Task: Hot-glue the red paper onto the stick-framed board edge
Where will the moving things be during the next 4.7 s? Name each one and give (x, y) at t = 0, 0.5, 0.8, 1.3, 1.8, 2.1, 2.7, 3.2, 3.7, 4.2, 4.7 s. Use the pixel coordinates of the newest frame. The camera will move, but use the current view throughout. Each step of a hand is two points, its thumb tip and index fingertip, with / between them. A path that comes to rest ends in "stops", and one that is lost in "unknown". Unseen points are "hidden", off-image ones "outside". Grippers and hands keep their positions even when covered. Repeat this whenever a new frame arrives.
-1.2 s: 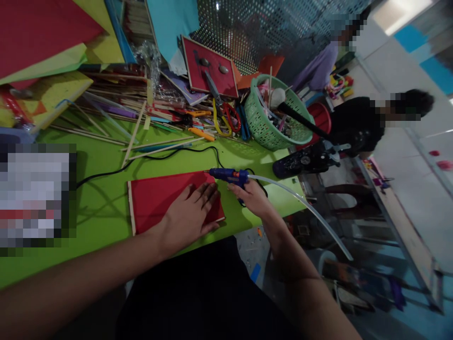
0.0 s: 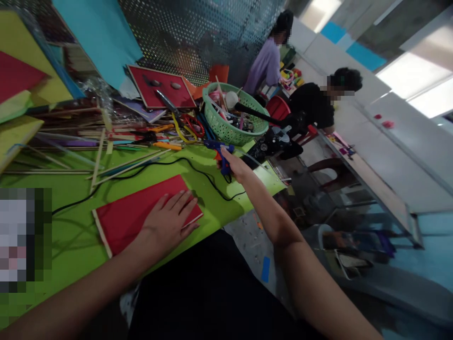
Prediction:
blue hot glue gun: (222, 157) (212, 159) stops
red stick-framed board: (145, 214) (158, 212) (164, 213) (163, 218) stops
thin wooden stick: (133, 166) (133, 166) (133, 166) (137, 172) (141, 195) (139, 196) (145, 193) (148, 191) (149, 191) (151, 188) (153, 188)
left hand: (197, 220)/(196, 201) (202, 224)/(199, 202) (194, 228)/(188, 207) (130, 242)/(128, 218) (129, 240)/(129, 220) (128, 242)/(129, 221) (126, 233)/(124, 209) (127, 230)/(124, 206) (126, 230)/(125, 205) stops
right hand: (220, 145)/(219, 162) (193, 159)/(191, 160) (155, 161)/(150, 161) (159, 164)/(159, 166) (164, 185)/(161, 189) (164, 185)/(160, 189) (166, 183)/(160, 188) (168, 182)/(161, 187) (168, 182)/(162, 186) (191, 174)/(181, 174) (188, 181)/(178, 179)

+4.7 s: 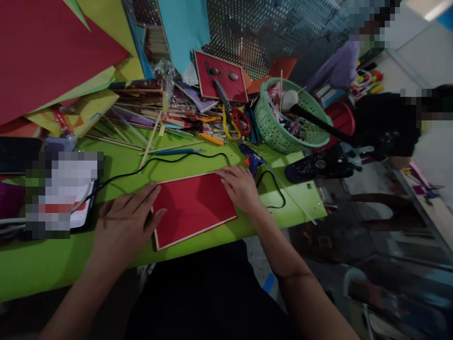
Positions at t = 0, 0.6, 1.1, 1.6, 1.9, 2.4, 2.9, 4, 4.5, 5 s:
red stick-framed board: (194, 208) (194, 208) (193, 208) (193, 208) (192, 209) (193, 214) (197, 221) (196, 227) (194, 228) (192, 230)
thin wooden stick: (191, 177) (191, 177) (185, 180) (188, 179) (187, 180) (212, 178) (224, 213) (216, 221) (215, 223) (214, 225)
left hand: (159, 208)/(161, 186) (159, 209)/(163, 187) (148, 204)/(149, 186) (158, 203)/(158, 185) (156, 202)/(151, 179) (151, 224)/(144, 226) (169, 219)/(168, 217) (200, 187)/(201, 183) unknown
right hand: (223, 178)/(213, 172) (222, 179)/(213, 174) (213, 184)/(205, 175) (208, 186)/(201, 177) (213, 204)/(207, 196) (230, 207)/(217, 207) (222, 189)/(209, 182) (76, 202)/(108, 204) (96, 222)/(97, 221) (91, 214)/(95, 217)

